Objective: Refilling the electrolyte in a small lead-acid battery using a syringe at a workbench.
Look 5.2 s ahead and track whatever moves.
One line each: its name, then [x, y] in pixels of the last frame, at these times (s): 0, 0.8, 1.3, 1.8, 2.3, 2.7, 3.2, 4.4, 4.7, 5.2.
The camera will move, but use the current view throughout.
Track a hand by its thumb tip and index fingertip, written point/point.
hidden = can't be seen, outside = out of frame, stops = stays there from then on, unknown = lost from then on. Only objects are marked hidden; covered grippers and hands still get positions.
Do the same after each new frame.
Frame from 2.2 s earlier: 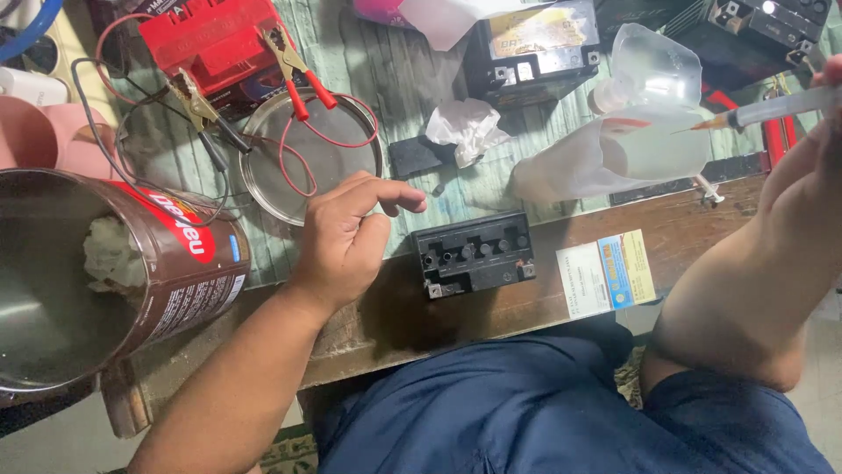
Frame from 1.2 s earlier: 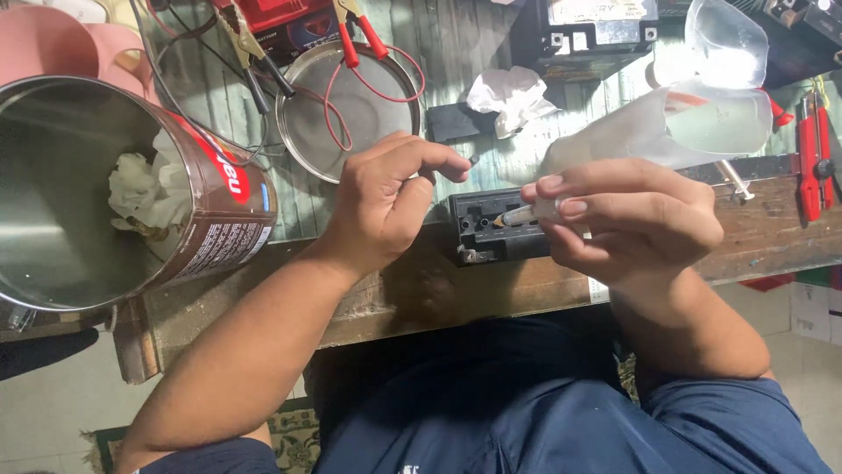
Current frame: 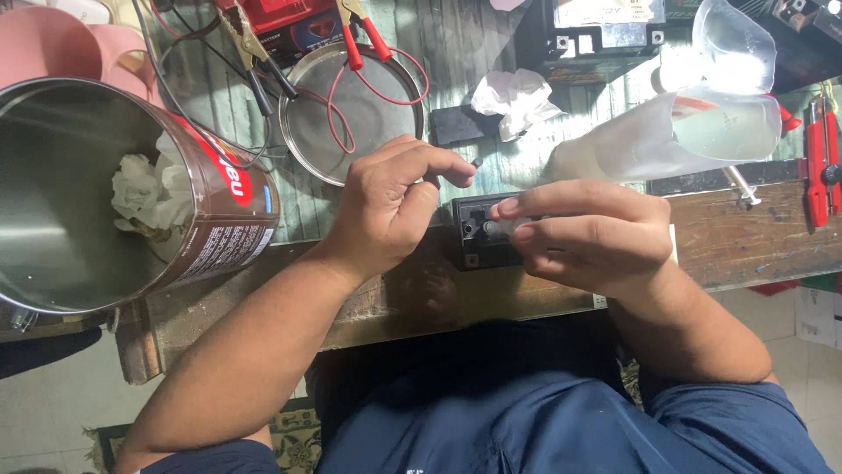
left hand: [425, 182]/[467, 178] [506, 242]/[496, 219] [506, 241]/[501, 222] [505, 241]/[504, 222] [506, 241]/[504, 222] [507, 239]/[504, 222] [505, 239]/[503, 225] stops
right hand: [515, 249]/[527, 235] [502, 235]/[515, 235] [511, 243]/[548, 206] [513, 251]/[575, 192] [514, 248]/[578, 245] [516, 245]/[559, 226] [524, 255]/[594, 178] [518, 247]/[569, 237] [526, 250]/[541, 215] [517, 242]/[541, 214]

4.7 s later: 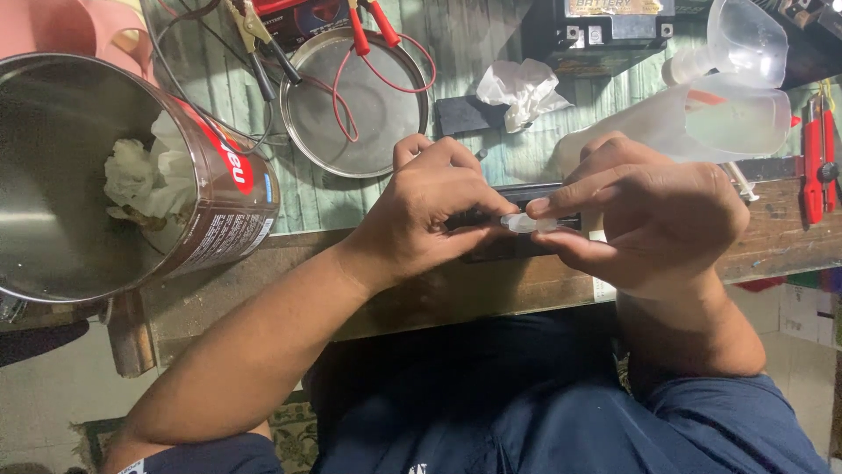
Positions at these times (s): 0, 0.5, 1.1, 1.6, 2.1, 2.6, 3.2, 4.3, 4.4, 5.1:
right hand: [535, 242]/[551, 206] [527, 233]/[552, 205] [525, 233]/[554, 202] [530, 237]/[571, 205] [533, 244]/[593, 202] [544, 246]/[616, 190] [543, 243]/[624, 189] [551, 240]/[613, 199] [551, 242]/[620, 186] [542, 237]/[585, 211]

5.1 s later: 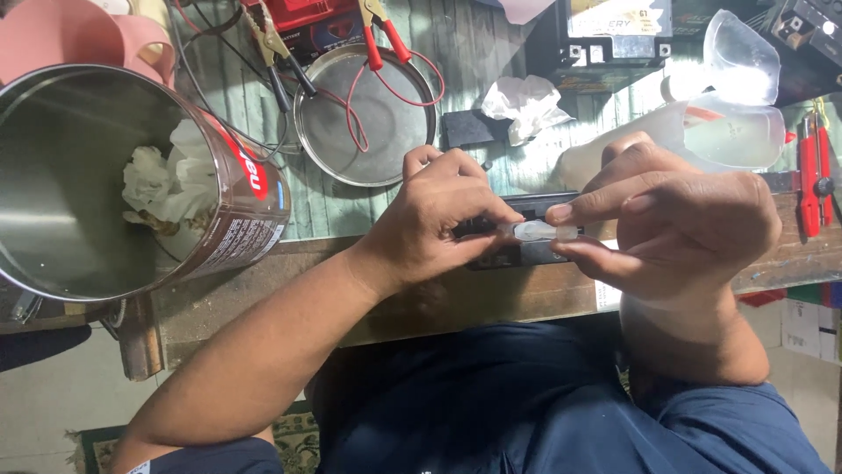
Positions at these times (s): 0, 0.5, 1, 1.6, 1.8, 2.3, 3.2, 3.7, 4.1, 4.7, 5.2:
clear syringe with needle: [538, 232] [542, 233] [541, 232] [544, 233] [543, 233] [543, 233] [523, 226] [676, 217] [725, 174] [796, 111] [798, 113]
left hand: [517, 237]/[517, 225] [517, 238]/[519, 224] [518, 238]/[518, 226] [520, 239]/[518, 229] [519, 237]/[515, 228] [520, 240]/[515, 230] [522, 246]/[512, 221] [515, 285]/[502, 182] [512, 272]/[501, 180] [518, 236]/[508, 167] [516, 236]/[507, 169]
right hand: [546, 244]/[587, 219] [559, 250]/[623, 214] [559, 249]/[623, 202] [565, 254]/[651, 186] [564, 250]/[642, 212] [562, 257]/[661, 195] [517, 230]/[565, 215] [634, 236]/[821, 183] unknown

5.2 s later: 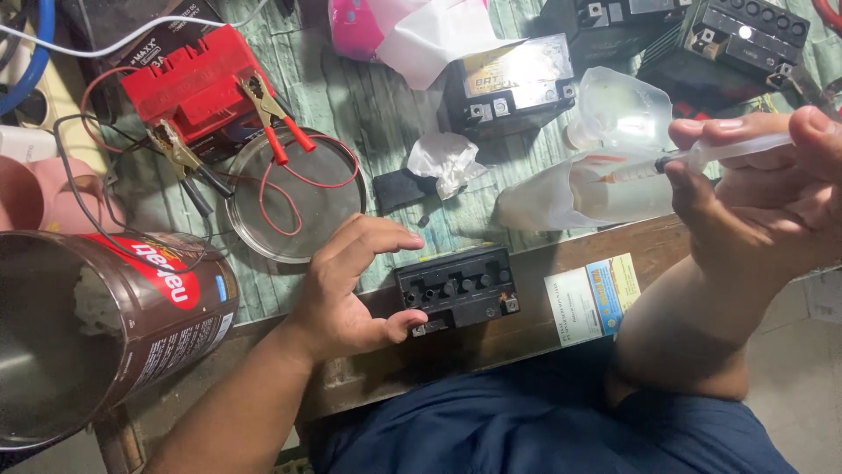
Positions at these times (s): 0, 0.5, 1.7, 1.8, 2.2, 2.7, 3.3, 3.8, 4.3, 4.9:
clear syringe with needle: [691, 157] [687, 157] [684, 166] [683, 166] [682, 167] [679, 167] stops
left hand: [426, 318]/[417, 247] [427, 314]/[416, 248] [427, 314]/[419, 254] [426, 311]/[420, 255] [427, 310]/[419, 258] [427, 308]/[419, 259] [428, 306]/[419, 262] [431, 301]/[418, 264] [426, 297]/[418, 261] [423, 289]/[417, 259]
right hand: [667, 166]/[798, 128] [664, 157]/[786, 128] [670, 164]/[774, 143] [669, 164]/[771, 140] [671, 162]/[767, 143] [670, 160]/[764, 140] [674, 156]/[758, 138] [672, 156]/[752, 139] stops

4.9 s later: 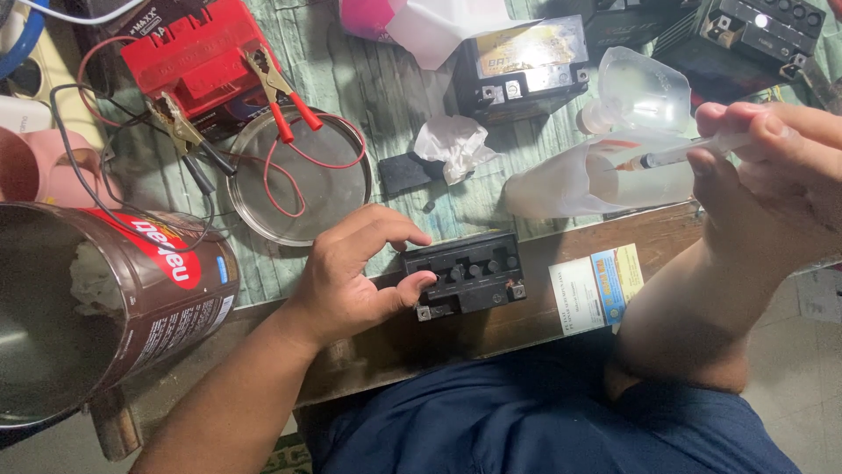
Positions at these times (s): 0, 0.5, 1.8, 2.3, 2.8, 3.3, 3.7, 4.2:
clear syringe with needle: [691, 151] [690, 152] [734, 131] [770, 129] [594, 268] [464, 285] [456, 287] [439, 291]
left hand: [431, 274]/[424, 243] [429, 271]/[423, 245] [429, 268]/[423, 248] [412, 273]/[420, 252] [382, 265]/[415, 249] stops
right hand: [693, 147]/[771, 132] [698, 147]/[766, 134] [765, 126]/[813, 98] [822, 120]/[800, 118] [652, 279]/[666, 247] [472, 298]/[493, 286] [460, 296]/[480, 286] [448, 313]/[457, 298]

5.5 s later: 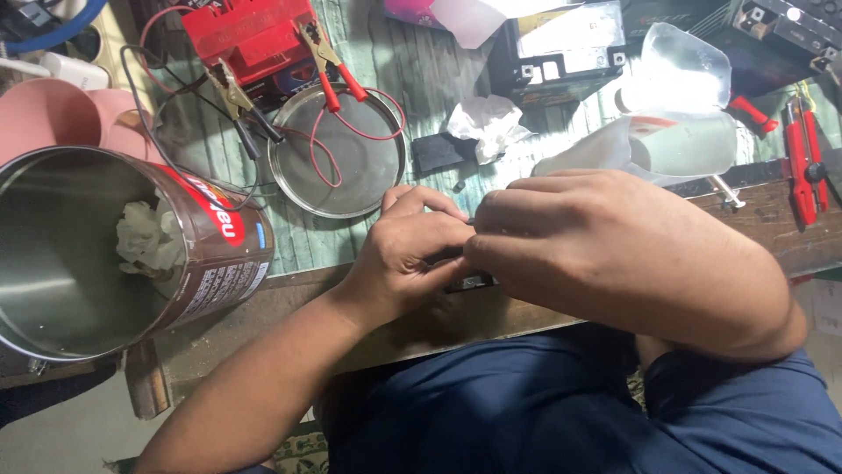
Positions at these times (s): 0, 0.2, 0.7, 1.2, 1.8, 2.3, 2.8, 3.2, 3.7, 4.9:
spare white syringe plunger: [725, 192] [725, 192] [725, 192] [725, 192] [764, 169] [831, 160] outside outside outside hidden
right hand: [499, 241]/[496, 259] [501, 238]/[494, 257] [485, 241]/[497, 257] [752, 109]/[756, 107] [749, 177]/[770, 147] [831, 142]/outside [773, 196]/[762, 198] [526, 274]/[483, 271] [489, 255]/[486, 268] [497, 261]/[485, 258]

